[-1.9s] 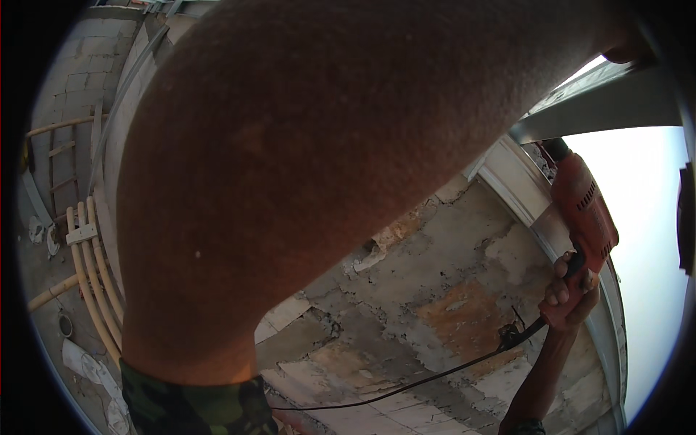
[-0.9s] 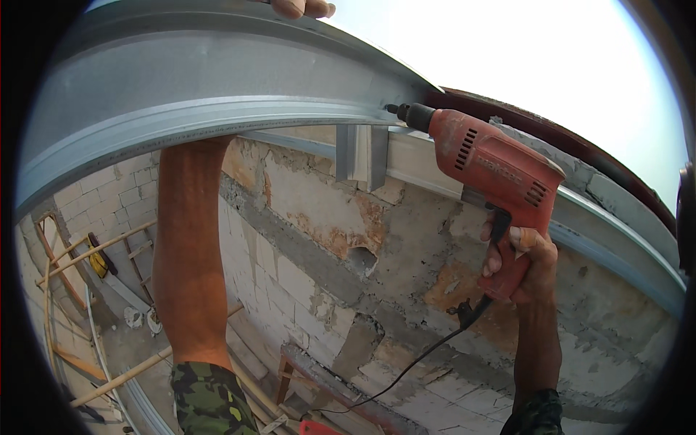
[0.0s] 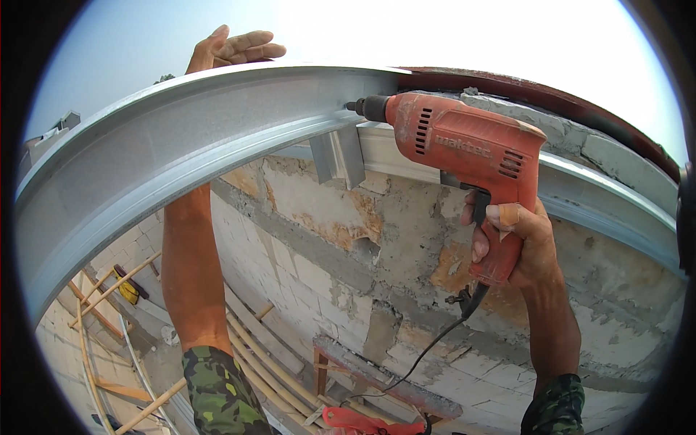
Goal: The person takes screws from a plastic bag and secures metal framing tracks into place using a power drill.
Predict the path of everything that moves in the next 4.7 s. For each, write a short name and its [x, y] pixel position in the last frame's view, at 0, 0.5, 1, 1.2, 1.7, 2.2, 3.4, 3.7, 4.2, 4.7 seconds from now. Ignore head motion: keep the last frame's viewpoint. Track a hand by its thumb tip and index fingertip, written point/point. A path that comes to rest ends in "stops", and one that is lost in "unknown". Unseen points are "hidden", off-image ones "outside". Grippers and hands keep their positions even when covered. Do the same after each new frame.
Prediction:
left hand: [205, 31]/[259, 31] [254, 146]/[260, 141] [382, 63]/[343, 45] [378, 84]/[337, 68] [385, 85]/[345, 71] [386, 85]/[349, 71] [390, 72]/[359, 59] [392, 70]/[365, 57] [380, 73]/[355, 62] [381, 68]/[353, 62]
right hand: [494, 211]/[473, 189] [495, 209]/[470, 192] [487, 209]/[466, 201] [479, 214]/[465, 209] [484, 213]/[460, 204] [486, 210]/[464, 203] [489, 206]/[472, 202] [493, 206]/[474, 195] [500, 192]/[485, 191] [500, 200]/[484, 195]

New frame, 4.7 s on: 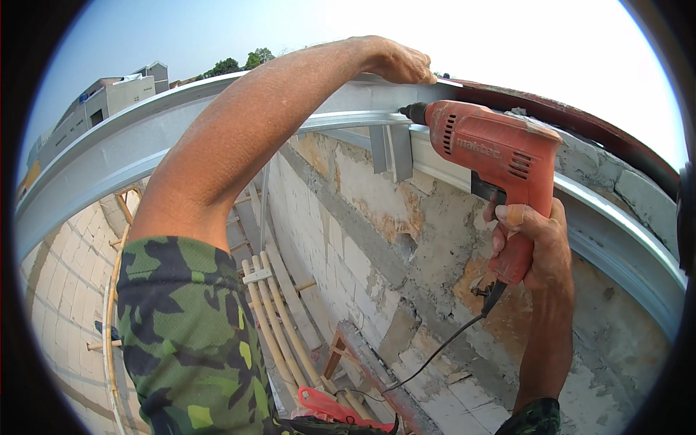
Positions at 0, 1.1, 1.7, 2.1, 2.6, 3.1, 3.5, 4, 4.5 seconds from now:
left hand: [441, 80]/[420, 71] [436, 82]/[416, 77] [433, 81]/[418, 83] [438, 81]/[415, 80] [442, 80]/[422, 80] [436, 81]/[418, 79] [435, 77]/[421, 81] [441, 83]/[418, 78] [427, 98]/[416, 99]
right hand: [508, 211]/[501, 208] [512, 175]/[490, 175] [486, 221]/[486, 219] [489, 223]/[487, 221] [509, 212]/[491, 206] [523, 179]/[503, 182] [532, 170]/[511, 170] [504, 201]/[489, 200] [502, 205]/[489, 200]

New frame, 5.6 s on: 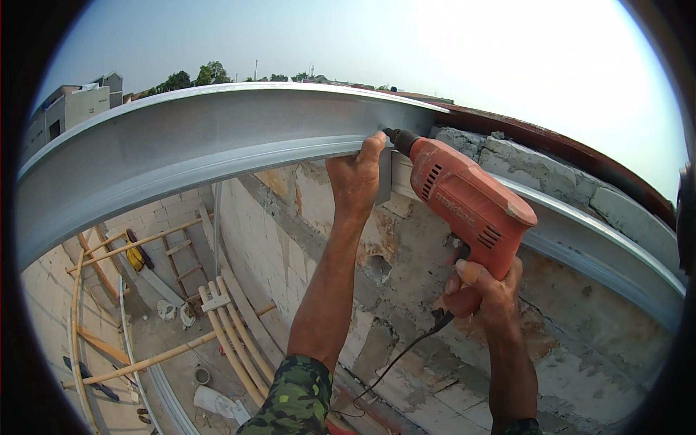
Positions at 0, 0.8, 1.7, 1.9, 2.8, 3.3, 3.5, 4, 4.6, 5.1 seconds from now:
red corded power drill: [471, 204] [487, 184] [472, 202] [477, 194] [498, 182] [498, 182] [492, 185] [482, 195] [496, 209] [487, 230]
left hand: [378, 136]/[372, 133] [382, 147]/[369, 121] [373, 148]/[353, 116] [365, 161]/[365, 137] [403, 160]/[392, 155] [404, 165]/[388, 151] [403, 160]/[378, 133] [392, 144]/[391, 118] [384, 146]/[388, 136] [378, 150]/[378, 140]
right hand: [465, 265]/[461, 251] [505, 238]/[487, 222] [474, 259]/[463, 243] [484, 252]/[473, 233] [534, 251]/[492, 229] [530, 258]/[489, 231] [524, 261]/[481, 239] [501, 263]/[477, 240] [489, 287]/[490, 246] [474, 297]/[482, 258]

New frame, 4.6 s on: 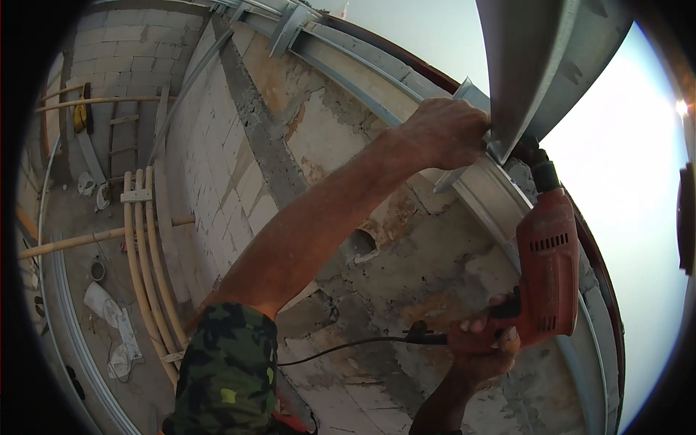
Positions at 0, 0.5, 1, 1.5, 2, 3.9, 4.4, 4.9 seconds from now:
red corded power drill: [547, 266] [525, 277] [538, 256] [545, 246] [533, 250] [528, 252] [531, 250] [509, 261]
left hand: [478, 143]/[480, 135] [472, 143]/[473, 131] [477, 144]/[477, 133] [453, 119]/[455, 113] [430, 116]/[426, 111] unknown
right hand: [518, 330]/[518, 291] [500, 333]/[503, 296] [528, 313]/[511, 280] [550, 307]/[523, 279] [514, 313]/[509, 285] [501, 314]/[506, 290] [518, 311]/[506, 277] [489, 320]/[484, 282]

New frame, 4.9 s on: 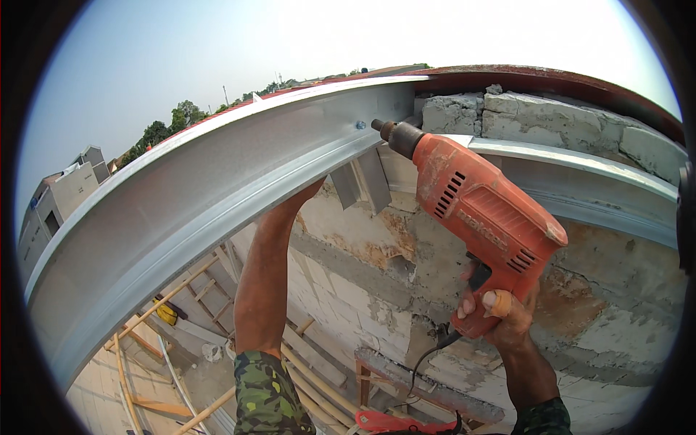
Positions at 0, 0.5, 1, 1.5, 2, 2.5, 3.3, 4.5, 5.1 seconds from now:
red corded power drill: [486, 212] [423, 327] [365, 340] [371, 338] [370, 335] [361, 332] [352, 337] [351, 338] [347, 339]
left hand: [317, 149]/[315, 135] [408, 353]/[440, 301] [359, 360]/[381, 315] [374, 357]/[376, 313] [370, 352]/[375, 313] [361, 347]/[371, 316] [350, 348]/[360, 320] [348, 348]/[357, 322] [343, 350]/[351, 322]
right hand: [491, 295]/[480, 249] [443, 364]/[450, 331] [407, 130]/[408, 120] [379, 123]/[382, 120] [381, 126]/[382, 126] [384, 120]/[393, 119] [380, 123]/[389, 124] [386, 125]/[392, 120] [379, 117]/[388, 115]

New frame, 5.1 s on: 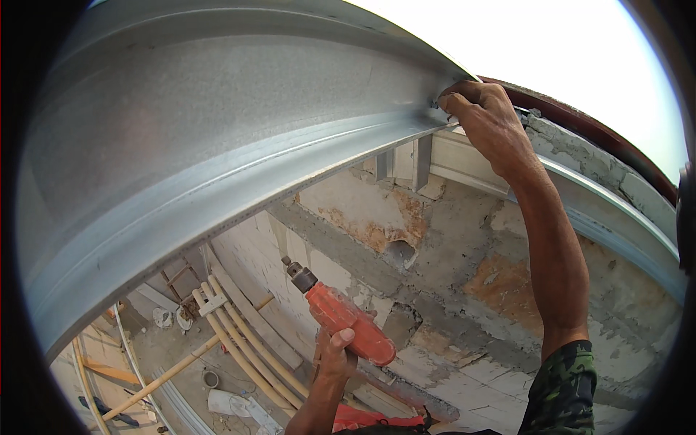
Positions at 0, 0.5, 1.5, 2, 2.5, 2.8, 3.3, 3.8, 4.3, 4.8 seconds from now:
red corded power drill: [346, 320] [344, 322] [343, 323] [347, 323] [338, 323] [346, 324] [350, 327] [357, 327] [355, 326] [393, 322]
left hand: [346, 331]/[348, 303] [344, 333]/[344, 305] [346, 334]/[344, 305] [349, 334]/[350, 305] [340, 334]/[341, 307] [349, 336]/[346, 307] [352, 339]/[352, 310] [358, 337]/[358, 310] [357, 337]/[357, 309] [386, 338]/[396, 303]
right hand: [445, 102]/[445, 103] [442, 109]/[442, 108] [443, 109]/[442, 106] [435, 112]/[439, 109] [443, 110]/[445, 112] [439, 109]/[440, 107] [439, 106]/[439, 102] [439, 110]/[440, 109] [438, 111]/[441, 104] [477, 308]/[485, 271]

